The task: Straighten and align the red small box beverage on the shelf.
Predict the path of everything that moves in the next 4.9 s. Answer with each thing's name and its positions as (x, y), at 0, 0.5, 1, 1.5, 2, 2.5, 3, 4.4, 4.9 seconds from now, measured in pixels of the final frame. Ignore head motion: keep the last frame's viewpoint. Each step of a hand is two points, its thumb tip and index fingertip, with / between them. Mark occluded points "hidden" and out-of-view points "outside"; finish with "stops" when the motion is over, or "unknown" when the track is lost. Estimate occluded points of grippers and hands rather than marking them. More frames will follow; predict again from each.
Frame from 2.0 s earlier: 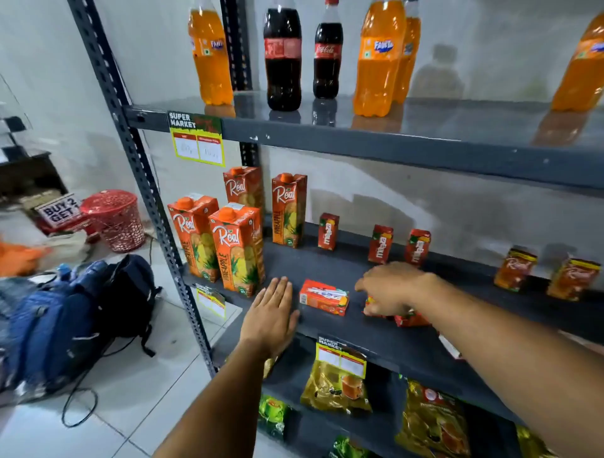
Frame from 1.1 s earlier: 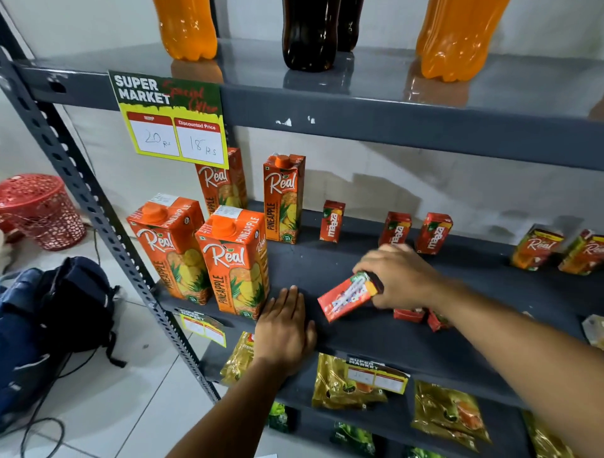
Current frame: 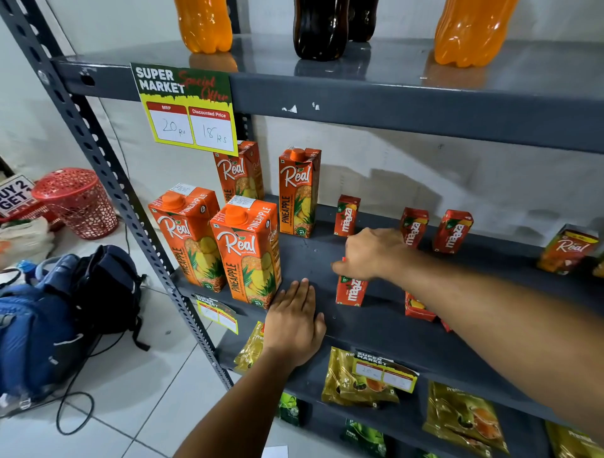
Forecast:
small red Maaza juice box: (418, 308) (418, 308) (421, 283) (411, 277) (410, 285) (404, 287) stops
small red Maaza juice box: (446, 326) (446, 326) (446, 326) (446, 326) (446, 326) (446, 326) (446, 326) (460, 284) (455, 289)
left hand: (319, 314)/(307, 292) (322, 309)/(310, 279) stops
right hand: (330, 263)/(361, 261) (405, 264)/(441, 270) (399, 307)/(431, 294) (428, 270)/(396, 261) (419, 272)/(389, 266) (378, 259)/(417, 271) (468, 288)/(450, 260) (435, 290)/(480, 289) (447, 271)/(473, 264)

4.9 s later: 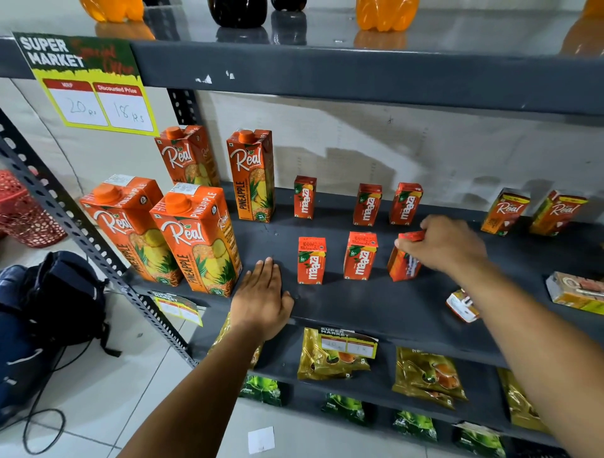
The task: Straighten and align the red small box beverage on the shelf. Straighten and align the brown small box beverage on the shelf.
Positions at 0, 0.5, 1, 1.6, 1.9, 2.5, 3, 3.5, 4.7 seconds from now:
small brown Real juice box: (464, 305) (464, 305) (464, 305) (510, 312) (580, 277) (577, 286) (543, 284) (529, 275) (529, 275)
left hand: (285, 290)/(272, 262) (285, 289)/(272, 261) (342, 346)/(334, 308) (446, 322)/(425, 286) stops
right hand: (399, 241)/(422, 232) (411, 243)/(391, 238) (492, 276)/(455, 249) (495, 311)/(477, 283) (509, 279)/(541, 279) (534, 277)/(603, 272) (542, 282)/(523, 248) (574, 267)/(525, 240) outside/(597, 272)

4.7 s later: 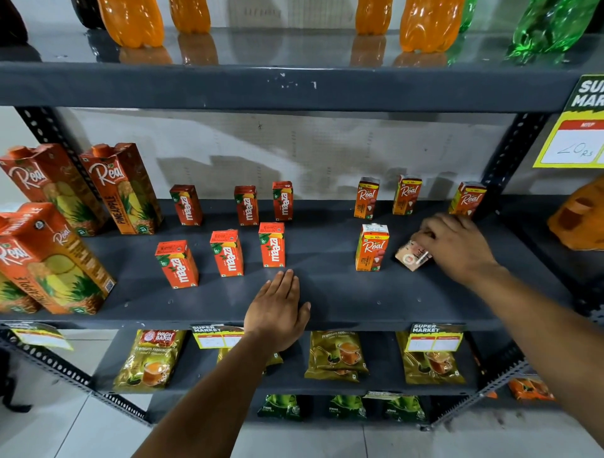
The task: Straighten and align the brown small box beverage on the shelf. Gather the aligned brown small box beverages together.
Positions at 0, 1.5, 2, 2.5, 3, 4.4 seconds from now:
small brown Real juice box: (372, 247) (372, 247) (372, 247) (372, 247) (372, 247) (386, 248)
small brown Real juice box: (467, 257) (467, 257) (486, 246) (556, 246) (565, 251) (501, 239)
left hand: (307, 300)/(294, 271) (306, 301)/(294, 274) (365, 292)/(344, 264) (364, 294)/(341, 267) (363, 294)/(341, 269) (396, 267)/(382, 246)
right hand: (443, 256)/(422, 238) (457, 235)/(479, 228) (469, 268)/(487, 266) (498, 249)/(471, 229) (493, 237)/(456, 229) (446, 267)/(443, 241)

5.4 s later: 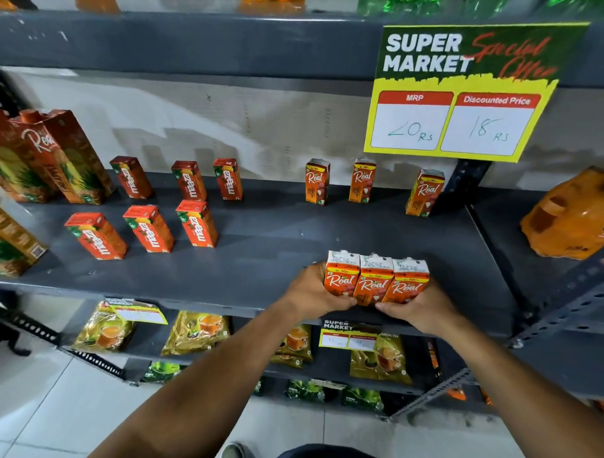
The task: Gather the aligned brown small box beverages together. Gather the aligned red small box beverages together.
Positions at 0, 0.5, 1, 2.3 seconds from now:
small red Maaza juice box: (95, 236) (95, 236) (95, 236) (118, 226)
small red Maaza juice box: (148, 229) (148, 229) (148, 229) (165, 230)
small brown Real juice box: (341, 274) (340, 274) (341, 277) (286, 278)
left hand: (355, 304)/(347, 278) (358, 305)/(346, 276) (356, 311)/(341, 261) (138, 248)/(134, 223)
right hand: (377, 311)/(382, 289) (376, 311)/(382, 283) (387, 312)/(423, 243) (167, 253)/(178, 227)

